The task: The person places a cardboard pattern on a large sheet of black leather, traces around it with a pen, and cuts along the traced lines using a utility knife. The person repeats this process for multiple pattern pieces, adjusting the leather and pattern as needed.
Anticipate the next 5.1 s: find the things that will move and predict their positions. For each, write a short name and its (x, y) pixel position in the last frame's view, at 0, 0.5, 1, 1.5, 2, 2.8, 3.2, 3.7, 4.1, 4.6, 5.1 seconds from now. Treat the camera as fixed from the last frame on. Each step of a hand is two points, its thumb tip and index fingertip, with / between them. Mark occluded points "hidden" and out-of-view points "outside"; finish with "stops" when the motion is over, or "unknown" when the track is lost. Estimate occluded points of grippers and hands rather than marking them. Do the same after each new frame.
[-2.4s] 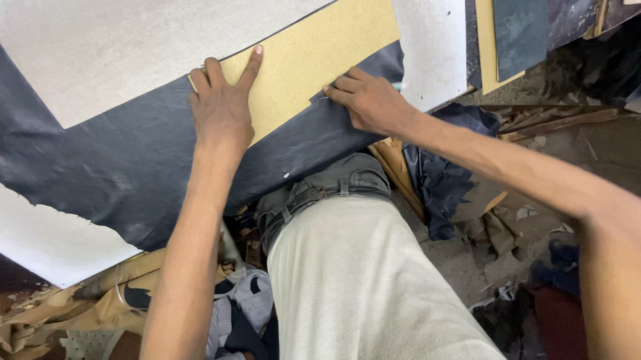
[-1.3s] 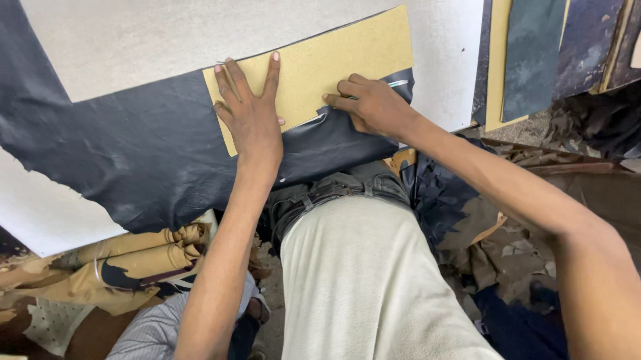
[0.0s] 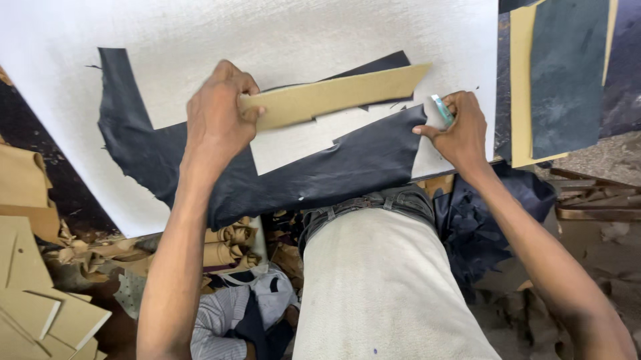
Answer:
large black leather sheet: (265, 190) (243, 179) (223, 157) (208, 106) (218, 116) (228, 145) (222, 146) (224, 159) (222, 155) stops
yellow cardboard pattern: (335, 94) outside outside outside outside outside outside outside outside outside outside
teal utility knife: (443, 110) (447, 94) (417, 83) (399, 74) (381, 113) (385, 125) (388, 127) (373, 144) (392, 134) (378, 141) (382, 140)
small black leather panel: (376, 68) hidden hidden hidden hidden hidden hidden outside stops
left hand: (261, 111)/(254, 98) (115, 47)/(94, 27) (67, 94)/(44, 108) (80, 117)/(60, 115) (109, 134)/(101, 139) (161, 173)/(138, 176) (172, 121)/(176, 113) (160, 99)/(131, 88) (128, 105)/(117, 95) (106, 54)/(93, 38) outside/(92, 1)
right hand: (412, 130)/(445, 108) (419, 108)/(448, 95) (396, 91)/(404, 92) (383, 67)/(388, 75) (364, 112)/(373, 117) (367, 128)/(376, 127) (369, 131)/(380, 129) (366, 144)/(362, 134) (383, 135)/(390, 110) (370, 146)/(377, 109) (371, 149)/(376, 112)

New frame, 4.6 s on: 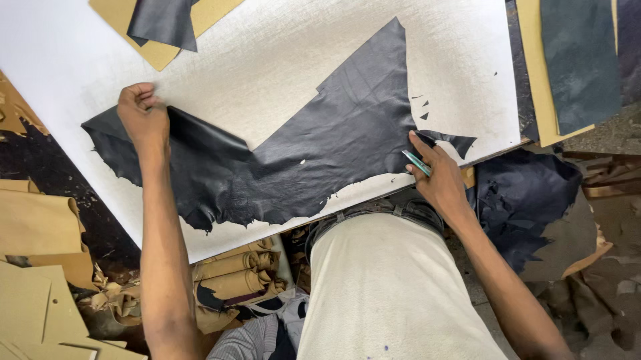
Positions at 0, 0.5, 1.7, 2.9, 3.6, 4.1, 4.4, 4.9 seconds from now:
large black leather sheet: (258, 182) (261, 184) (224, 174) (224, 174) (224, 174) (224, 174) (224, 174) (204, 193)
yellow cardboard pattern: (160, 50) (205, 12) (327, 165) (302, 161) (307, 155) (314, 155) (313, 157) (274, 183)
teal utility knife: (417, 163) (420, 162) (431, 159) (437, 129) (432, 112) (394, 137) (380, 129) (272, 165)
left hand: (159, 101)/(148, 88) (169, 41)/(146, 56) (287, 171)/(286, 154) (267, 214)/(261, 201) (387, 142)/(356, 117) (344, 167)/(323, 149) (307, 211)/(303, 202) (306, 187)/(316, 189)
right hand: (408, 169)/(413, 132) (409, 171)/(412, 135) (405, 151)/(405, 152) (420, 129)/(422, 124) (436, 124)/(442, 113) (379, 149)/(372, 122) (376, 150)/(367, 122) (268, 176)/(259, 162)

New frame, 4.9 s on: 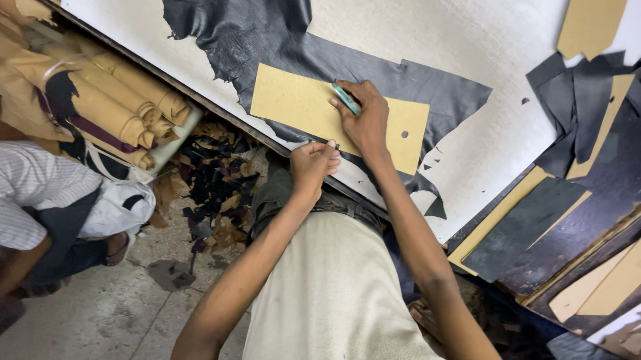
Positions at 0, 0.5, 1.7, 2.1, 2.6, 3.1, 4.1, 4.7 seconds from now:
large black leather sheet: (280, 50) (274, 54) (263, 43) (272, 49) (267, 58) (270, 45) (282, 30) (279, 25)
yellow cardboard pattern: (335, 115) (333, 113) (333, 111) (334, 109) (340, 119) (341, 108) (364, 122) (370, 126)
teal utility knife: (347, 99) (334, 101) (324, 100) (325, 101) (311, 107) (313, 98) (311, 81) (318, 82)
left hand: (332, 142)/(334, 150) (329, 157)/(327, 163) (332, 155)/(324, 171) (326, 162)/(326, 177) (310, 134)/(315, 147) (306, 151)/(308, 162) (268, 121)/(263, 113) (277, 126)/(261, 108)
right hand: (330, 102)/(338, 84) (323, 101)/(329, 79) (334, 101)/(319, 68) (337, 104)/(323, 71) (311, 109)/(304, 87) (324, 105)/(307, 80) (288, 89)/(296, 65) (294, 90)/(303, 67)

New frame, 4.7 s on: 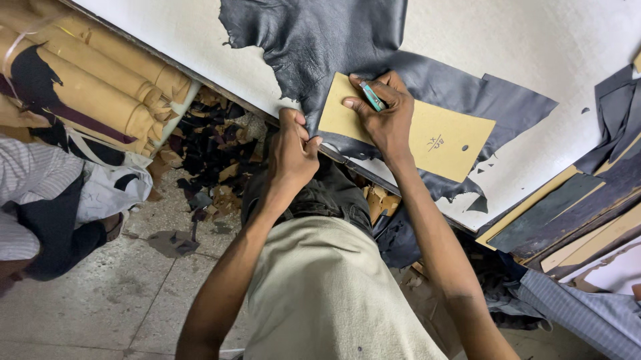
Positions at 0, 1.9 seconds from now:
large black leather sheet: (361, 58) (387, 38)
yellow cardboard pattern: (411, 128) (416, 116)
teal utility knife: (372, 96) (570, 149)
left hand: (318, 139)/(300, 120) outside
right hand: (343, 104)/(355, 76) (549, 143)/(563, 135)

